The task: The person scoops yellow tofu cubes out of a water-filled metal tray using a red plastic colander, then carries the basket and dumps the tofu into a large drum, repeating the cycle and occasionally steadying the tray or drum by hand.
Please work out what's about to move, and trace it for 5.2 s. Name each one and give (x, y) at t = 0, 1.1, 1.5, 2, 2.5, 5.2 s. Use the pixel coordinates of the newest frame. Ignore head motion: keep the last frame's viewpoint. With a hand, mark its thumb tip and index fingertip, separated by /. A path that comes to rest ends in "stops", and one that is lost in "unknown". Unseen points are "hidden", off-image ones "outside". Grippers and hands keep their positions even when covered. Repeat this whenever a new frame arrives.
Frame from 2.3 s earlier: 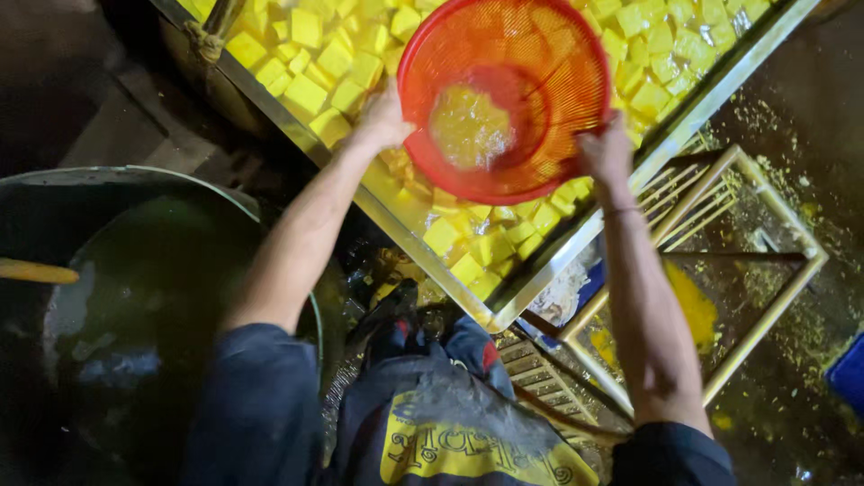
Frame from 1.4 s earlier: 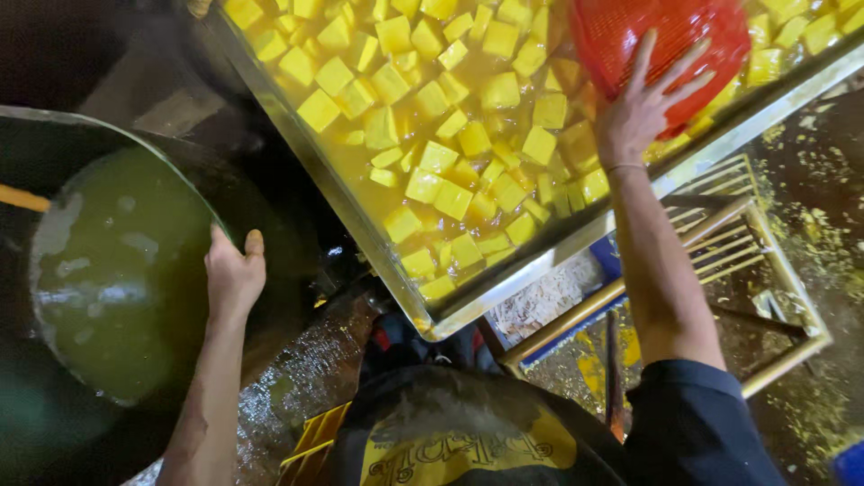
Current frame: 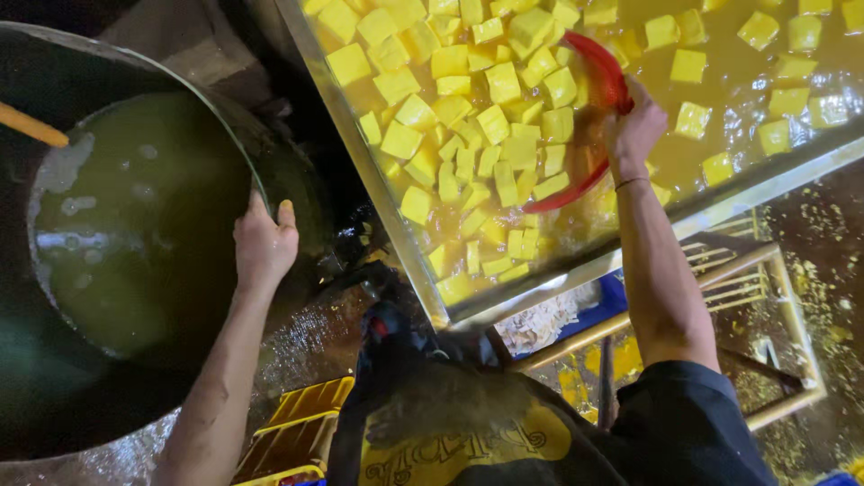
red plastic colander: (567, 124) (572, 110) (609, 104) (463, 98) (143, 192) outside
left hand: (288, 203)/(260, 169) (500, 173)/(464, 146) (547, 146)/(530, 133) (348, 248)/(333, 211) (144, 293)/(149, 287) (271, 159)/(249, 168)
right hand: (619, 102)/(632, 68) (642, 128)/(665, 93) (687, 136)/(715, 84) (654, 85)/(656, 8) (242, 107)/(194, 66) outside

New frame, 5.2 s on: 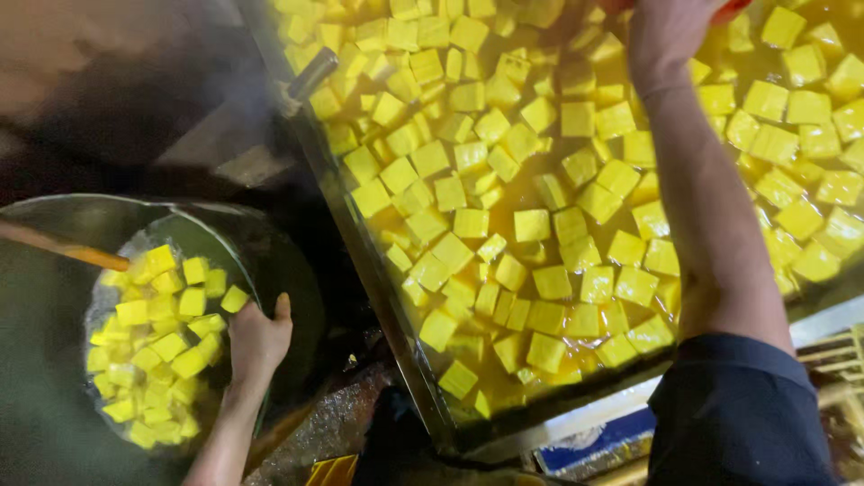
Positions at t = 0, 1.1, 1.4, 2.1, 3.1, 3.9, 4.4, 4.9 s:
red plastic colander: (682, 7) (649, 107) (646, 164) (604, 218) (594, 183) (626, 204) (598, 251) (156, 392)
left hand: (287, 294)/(269, 300) (309, 293)/(299, 295) (320, 291)/(312, 289) (320, 299)/(308, 300) (298, 297)/(288, 294) (562, 215)/(550, 223) (507, 319)/(500, 298) outside/(108, 475)
right hand: (640, 11)/outside (646, 144)/(642, 89) (597, 180)/(650, 137) (624, 192)/(633, 201) (645, 181)/(672, 148) (703, 229)/(724, 192) (745, 294)/(767, 211) (300, 315)/(275, 241)

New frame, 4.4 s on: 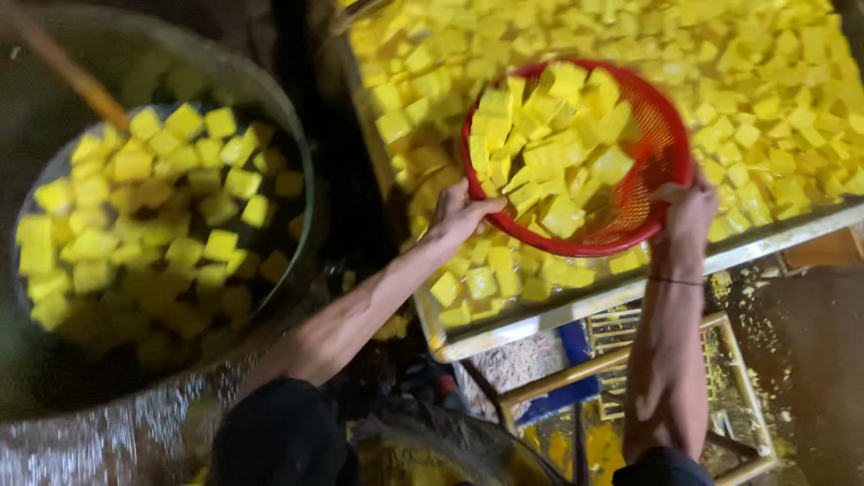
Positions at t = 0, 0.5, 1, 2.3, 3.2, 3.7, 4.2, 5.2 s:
red plastic colander: (576, 157) (252, 143) (236, 213) hidden hidden (698, 130) (662, 155) (603, 186)
left hand: (506, 199)/(500, 189) (128, 264)/(139, 246) (217, 284)/(224, 271) unknown
right hand: (662, 197)/(676, 146) (409, 90)/(406, 30) (275, 183)/(262, 136) (281, 194)/(274, 183) unknown

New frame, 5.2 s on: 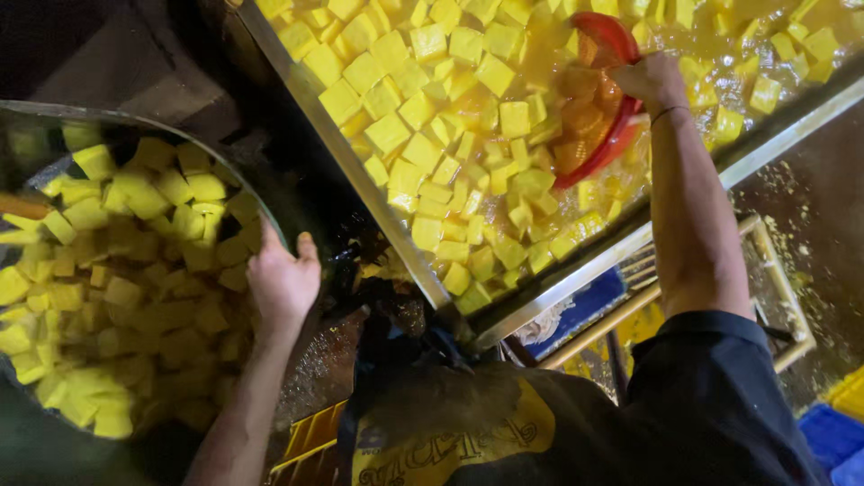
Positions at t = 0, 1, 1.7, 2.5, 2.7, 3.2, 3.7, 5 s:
red plastic colander: (597, 101) (562, 65) (593, 75) (577, 95) (581, 93) (549, 86) (569, 86) outside
left hand: (305, 236)/(261, 201) (280, 235)/(243, 204) (286, 240)/(261, 218) (287, 237)/(259, 211) (284, 241)/(255, 209) (308, 227)/(267, 198) (529, 105)/(512, 113) outside
right hand: (609, 70)/(623, 75) (610, 68)/(636, 31) (678, 68)/(693, 25) (603, 68)/(616, 33) (610, 77)/(627, 43) (615, 96)/(639, 66) (631, 98)/(641, 65) outside

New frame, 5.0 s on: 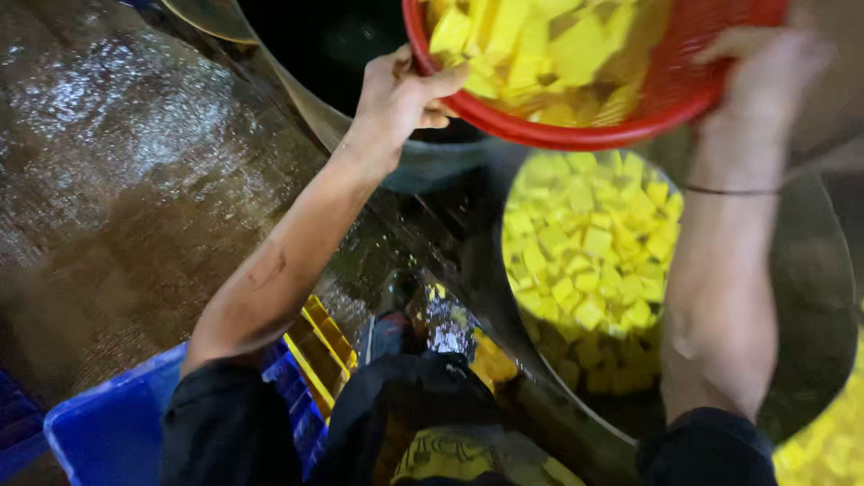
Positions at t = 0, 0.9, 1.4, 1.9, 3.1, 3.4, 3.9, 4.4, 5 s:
red plastic colander: (594, 54) (448, 66) (426, 46) (708, 108) outside outside outside outside outside
left hand: (463, 77)/(456, 67) (459, 5)/(442, 39) outside/(374, 12) (728, 148)/(729, 122) (692, 369)/(689, 339) (675, 350)/(681, 321) (696, 372)/(716, 331) (714, 413)/(735, 362) (716, 422)/(740, 371)
right hand: (767, 22)/outside (614, 100)/(632, 59) (696, 341)/(701, 326) (745, 259)/(819, 233) unknown

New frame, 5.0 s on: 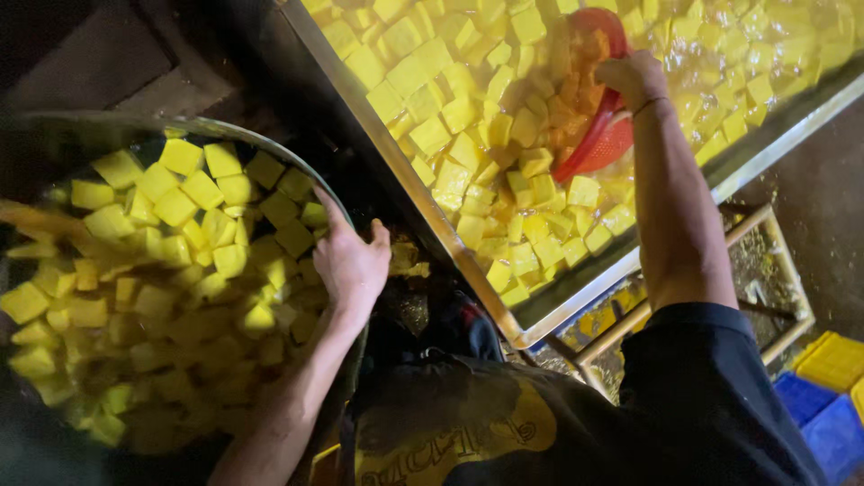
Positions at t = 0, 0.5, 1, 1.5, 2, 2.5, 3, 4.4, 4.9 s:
red plastic colander: (591, 97) (573, 81) (567, 61) (564, 55) (638, 60) (593, 79) (585, 70) (562, 104) outside
left hand: (376, 223)/(309, 183) (337, 226)/(272, 191) (322, 224)/(264, 190) (315, 216)/(270, 188) (326, 219)/(279, 191) (324, 220)/(278, 190) (320, 209)/(272, 182) (458, 245)/(440, 221) outside
right hand: (594, 68)/(604, 73) (628, 26)/(634, 0) (612, 49)/(629, 14) (634, 61)/(655, 27) (709, 16)/outside (613, 39)/(626, 11) (634, 63)/(646, 29) (730, 81)/(722, 26) unknown

